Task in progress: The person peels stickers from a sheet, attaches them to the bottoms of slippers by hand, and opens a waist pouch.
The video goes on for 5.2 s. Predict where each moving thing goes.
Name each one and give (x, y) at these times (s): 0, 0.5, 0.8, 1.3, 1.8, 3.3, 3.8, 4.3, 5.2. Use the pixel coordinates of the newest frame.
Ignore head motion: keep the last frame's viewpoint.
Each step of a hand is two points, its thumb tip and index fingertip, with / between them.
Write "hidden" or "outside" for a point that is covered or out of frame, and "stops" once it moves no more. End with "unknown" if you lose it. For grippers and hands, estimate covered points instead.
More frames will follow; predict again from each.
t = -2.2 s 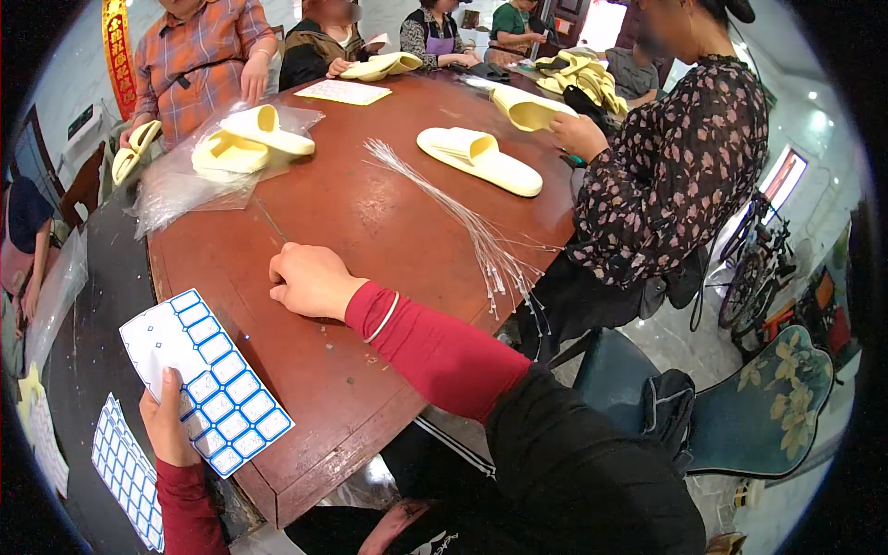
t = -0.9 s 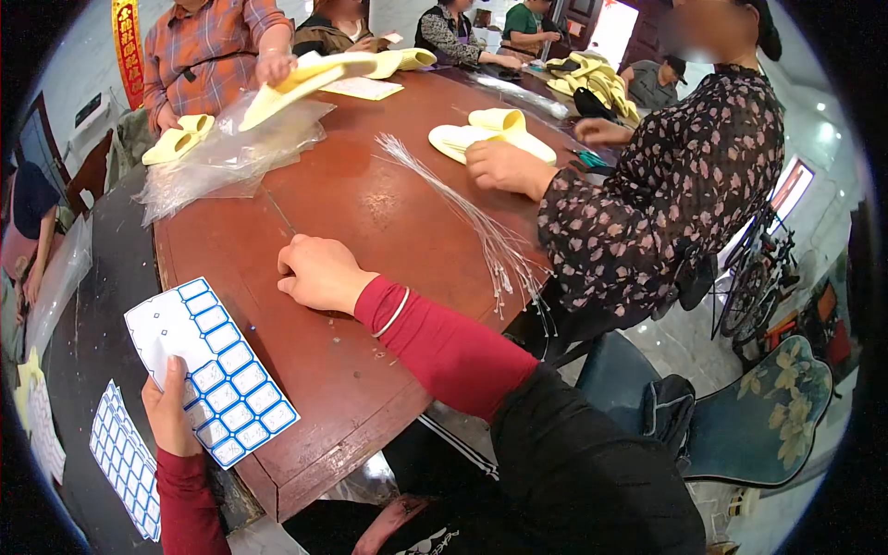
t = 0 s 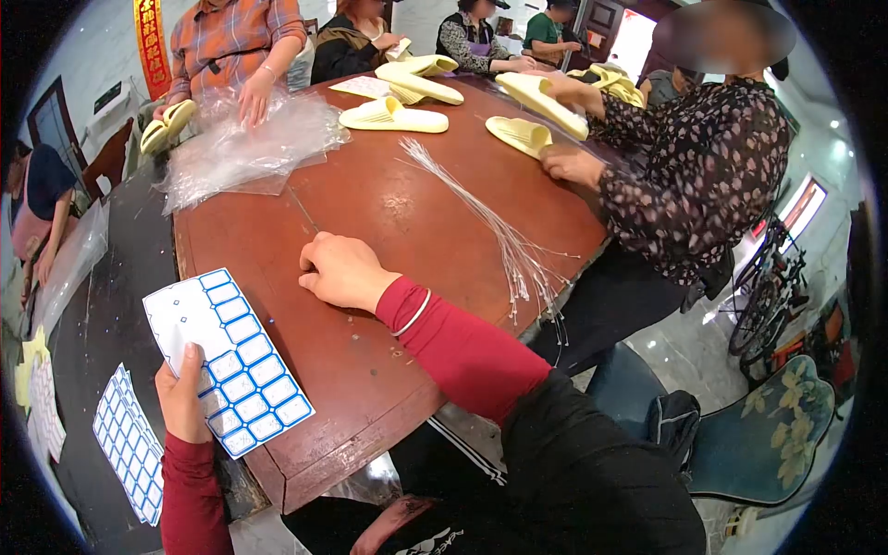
left hand: (189, 345)/(202, 336) (190, 345)/(202, 337) (189, 345)/(203, 339) (190, 346)/(201, 338) (190, 346)/(201, 339) (196, 347)/(206, 342) (197, 348)/(212, 345) (201, 347)/(218, 345) (196, 344)/(183, 328)
right hand: (307, 279)/(312, 270) (305, 280)/(310, 269) (307, 279)/(311, 269) (306, 278)/(311, 268) (304, 277)/(310, 269) (299, 278)/(305, 269) (317, 260)/(329, 241) (285, 255)/(286, 223) (277, 270)/(278, 247)

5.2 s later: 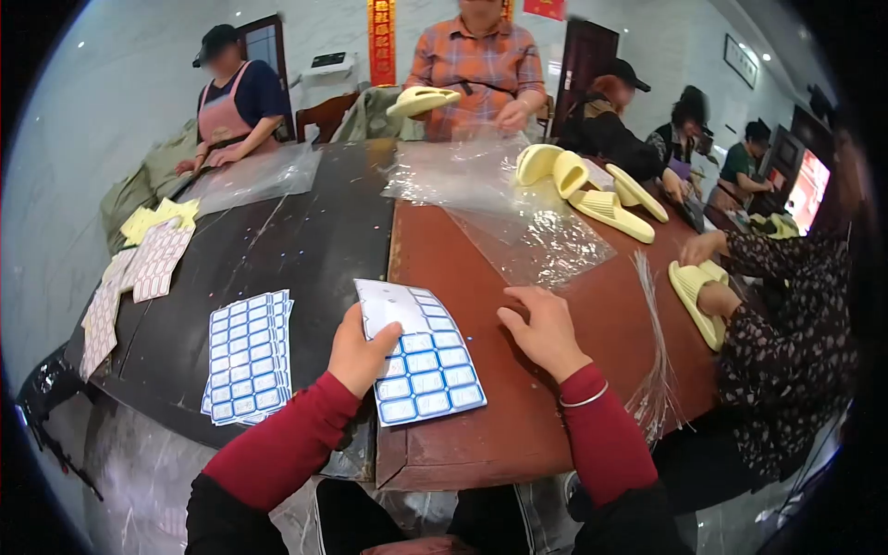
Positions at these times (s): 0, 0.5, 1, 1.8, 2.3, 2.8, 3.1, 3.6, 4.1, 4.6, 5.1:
blue and white sticker sheet: (419, 351) (425, 350) (423, 351) (446, 402) stops
pink zippered waist pouch: (416, 547) (416, 547) (416, 547) (416, 547) (416, 547) (416, 547) (416, 547) (416, 547) (427, 553) outside outside
left hand: (399, 326)/(388, 305) (399, 325)/(383, 299) (386, 323)/(371, 296) (379, 313)/(371, 298) (385, 315)/(378, 301) (383, 317)/(379, 305) (386, 321)/(382, 309) (369, 333)/(362, 310) outside outside outside
right hand: (507, 310)/(513, 292) (508, 306)/(512, 288) (502, 323)/(506, 305) (501, 360)/(500, 347) (498, 363)/(498, 355) (499, 368)/(499, 357) (497, 370)/(495, 360) (504, 375)/(501, 360) (496, 538)/(490, 528) outside outside

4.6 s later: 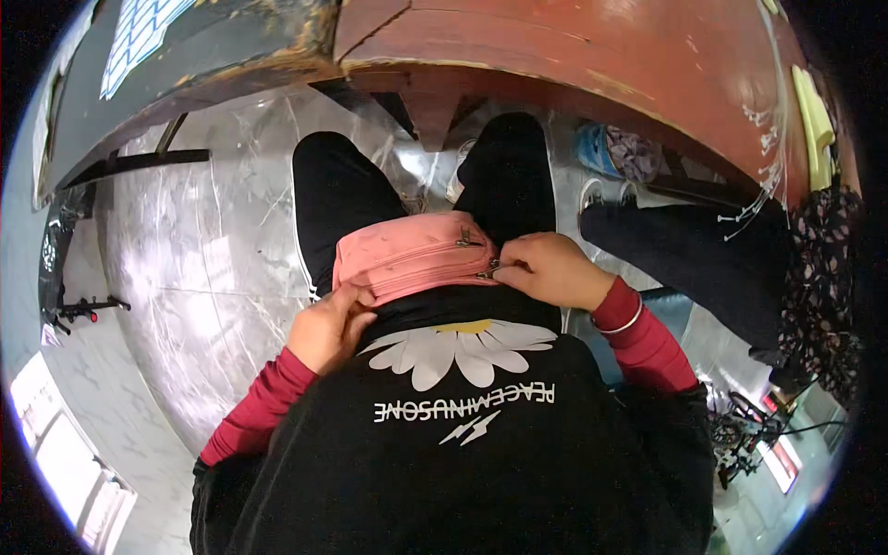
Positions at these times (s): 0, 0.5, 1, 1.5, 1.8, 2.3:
pink zippered waist pouch: (415, 257) (404, 253) (402, 255) (391, 260) (401, 256) (420, 254)
left hand: (374, 323)/(369, 306) (354, 311)/(337, 291) (364, 296)/(379, 281) (342, 308)/(339, 280) (335, 308)/(326, 285) (344, 287)/(344, 285)
right hand: (502, 273)/(507, 264) (349, 308)/(354, 298) (453, 257)/(423, 221) (384, 280)/(375, 264) (350, 309)/(354, 296) (486, 245)/(494, 225)

